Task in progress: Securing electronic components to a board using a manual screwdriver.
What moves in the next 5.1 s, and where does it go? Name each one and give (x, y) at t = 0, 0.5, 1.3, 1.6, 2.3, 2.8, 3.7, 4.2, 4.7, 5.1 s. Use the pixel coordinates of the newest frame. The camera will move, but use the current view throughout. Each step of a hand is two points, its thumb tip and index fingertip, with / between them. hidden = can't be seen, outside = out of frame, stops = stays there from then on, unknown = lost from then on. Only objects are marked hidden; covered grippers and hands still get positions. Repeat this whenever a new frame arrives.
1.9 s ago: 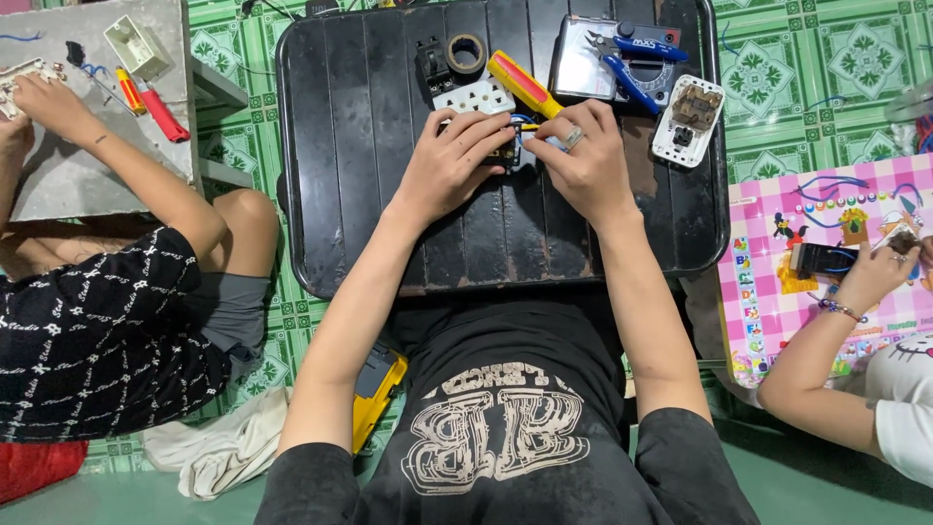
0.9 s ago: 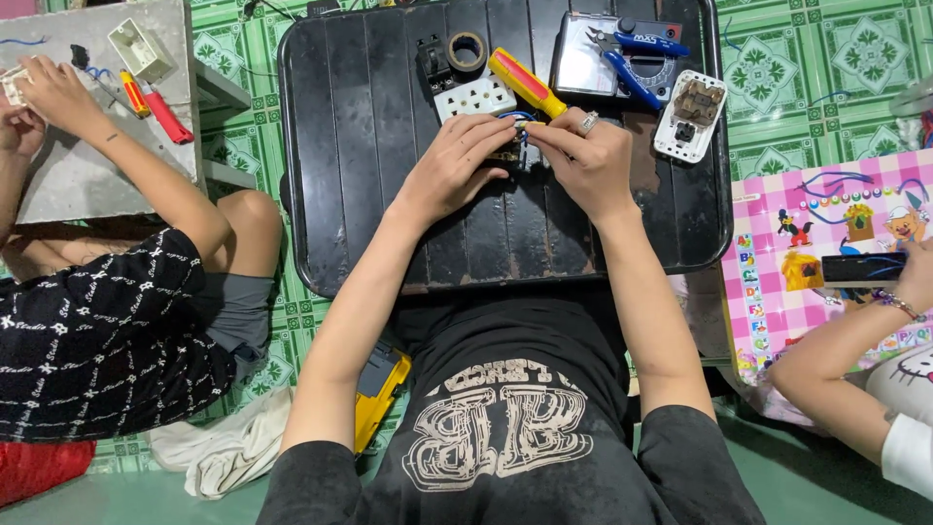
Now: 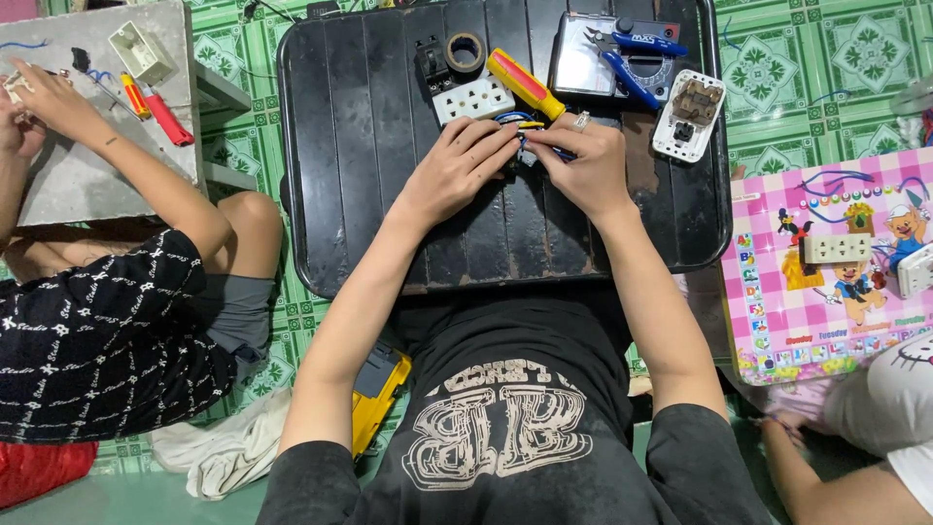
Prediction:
right hand: (530, 139)/(527, 139) (528, 145)/(523, 141) (537, 147)/(534, 138) (536, 141)/(532, 147) (543, 135)/(538, 140) (541, 132)/(538, 134) (535, 122)/(544, 128) (533, 126)/(540, 129) (528, 128)/(534, 130) (522, 137)/(532, 138)

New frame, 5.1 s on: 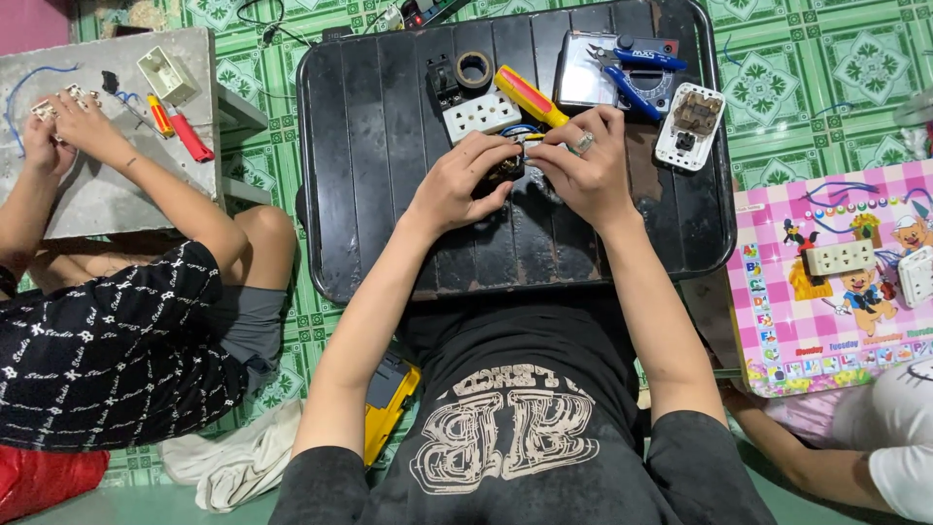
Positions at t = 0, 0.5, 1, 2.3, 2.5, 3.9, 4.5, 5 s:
yellow and red screwdriver: (531, 96) (531, 96) (531, 96) (531, 96) (531, 96) (602, 62) (615, 59) (617, 60)
black fuse block with brass contacts: (501, 169) (500, 169) (501, 173) (487, 184) (487, 181) (479, 191) stops
left hand: (515, 180)/(522, 145) (511, 180)/(515, 133) (517, 184)/(518, 151) (491, 206)/(488, 156) (475, 203)/(473, 162) (503, 151)/(499, 146) (500, 144)/(502, 136) (501, 148)/(505, 136)
right hand: (521, 150)/(531, 151) (524, 149)/(532, 151) (523, 150)/(531, 151) (559, 156)/(542, 153) (574, 135)/(559, 127) (594, 88)/(650, 13) (602, 81)/(699, 21) (601, 81)/(692, 33)

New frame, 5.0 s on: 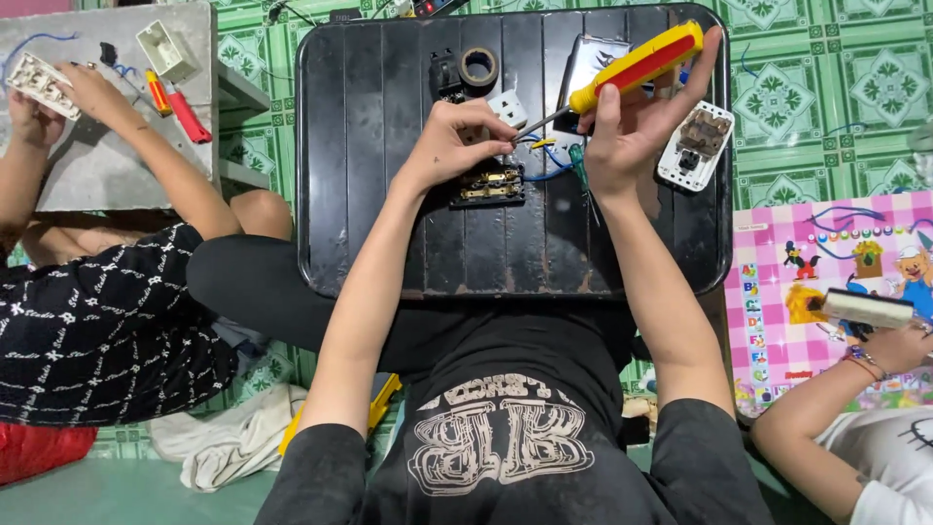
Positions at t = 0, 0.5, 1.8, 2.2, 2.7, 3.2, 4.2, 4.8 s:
yellow and red screwdriver: (634, 69) (614, 63) (610, 78) (588, 93) (553, 116) (517, 134) (527, 132) (528, 132)
left hand: (510, 149)/(514, 137) (507, 155)/(515, 136) (501, 167)/(516, 148) (501, 179)/(519, 155) (498, 178)/(513, 162) (495, 179)/(506, 172) (512, 172)/(503, 172) (514, 172)/(503, 171)
right hand: (615, 88)/(710, 47) (591, 84)/(681, 34) (593, 89)/(677, 46) (555, 119)/(632, 69) (524, 145)/(589, 102) (501, 165)/(532, 120) (500, 164)/(505, 117) (498, 165)/(502, 141)

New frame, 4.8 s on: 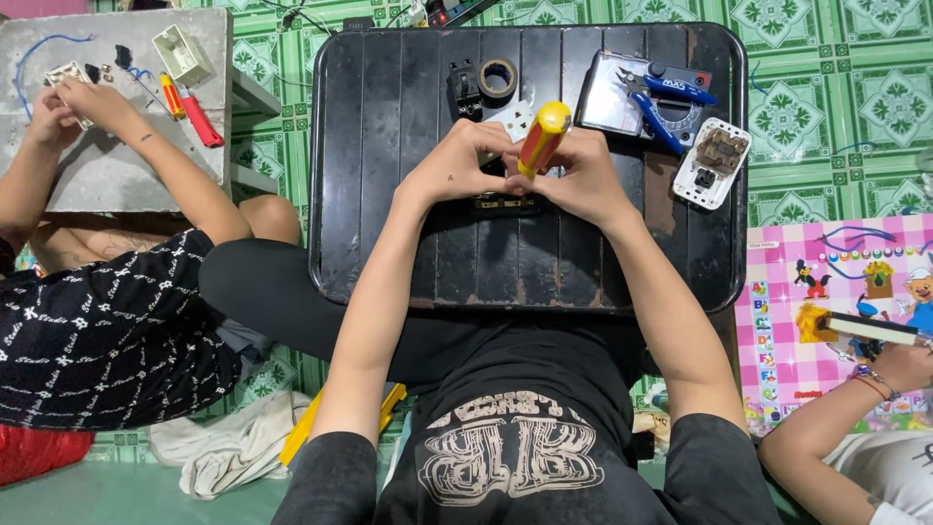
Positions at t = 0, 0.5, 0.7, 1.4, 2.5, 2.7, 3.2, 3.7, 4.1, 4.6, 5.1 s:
yellow and red screwdriver: (541, 141) (539, 159) (529, 158) (541, 114) (552, 138) (550, 134) (553, 141) (546, 127) (547, 124) (537, 147) (563, 116)
right hand: (510, 173)/(515, 150) (505, 182)/(514, 169) (507, 182)/(518, 177) (520, 162)/(516, 156) (514, 175)/(515, 161) (516, 172)/(527, 168) (515, 180)/(519, 160) (524, 171)/(520, 163) (523, 167)/(522, 161) (522, 171)/(525, 159) (523, 165)/(534, 152)

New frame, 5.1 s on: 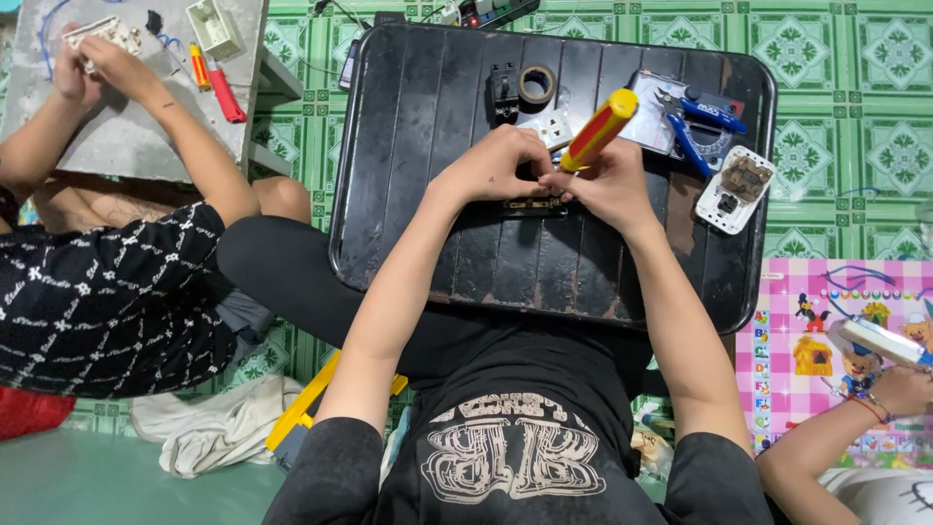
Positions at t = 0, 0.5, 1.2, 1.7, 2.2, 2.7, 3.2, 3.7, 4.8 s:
yellow and red screwdriver: (596, 131) (688, 80) (655, 83) (654, 83) (644, 80) (680, 78) (672, 86) (680, 87) (638, 94)
left hand: (544, 189)/(539, 185) (543, 189)/(546, 185) (540, 185)/(550, 178) (542, 180)/(555, 174) (543, 189)/(553, 178) (561, 175)/(563, 167) (566, 177)/(573, 174) (570, 174)/(578, 160) (566, 198)/(587, 140)
right hand: (550, 174)/(563, 163) (605, 127)/(607, 128) (617, 136)/(619, 132) (618, 137)/(619, 133) (615, 137)/(616, 132) (609, 135)/(610, 132) (590, 141)/(592, 140) (593, 138)/(594, 135) (578, 155)/(579, 141)

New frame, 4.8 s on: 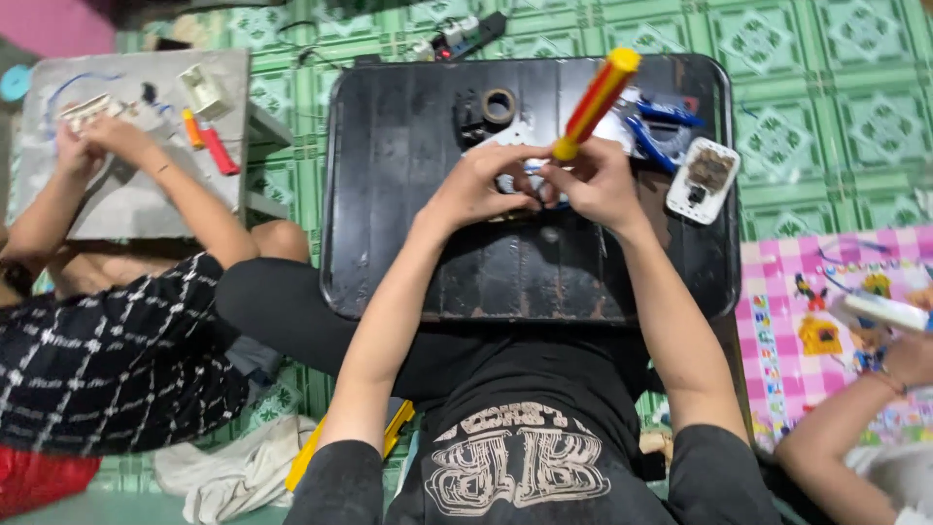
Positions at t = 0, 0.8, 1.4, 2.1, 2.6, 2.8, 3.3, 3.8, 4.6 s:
yellow and red screwdriver: (593, 106) (545, 150) (541, 159) (537, 162) (557, 169) (558, 164) (533, 172) (503, 156) (523, 157)
black fuse block with brass contacts: (510, 213) (505, 213) (501, 212) (501, 211) (496, 214) (493, 220) (484, 207) stops
left hand: (539, 210)/(549, 154) (516, 216)/(541, 181) (513, 213)/(541, 171) (520, 212)/(543, 159) (512, 212)/(542, 157) (518, 215)/(537, 162) (374, 218)/(340, 199) (374, 218)/(337, 201) (375, 222)/(344, 200)
right hand: (546, 169)/(544, 156) (522, 193)/(523, 192) (522, 196)/(520, 191) (526, 204)/(520, 186) (530, 205)/(527, 198) (525, 207)/(533, 197) (513, 204)/(515, 203) (505, 196)/(500, 199) (509, 195)/(506, 188)

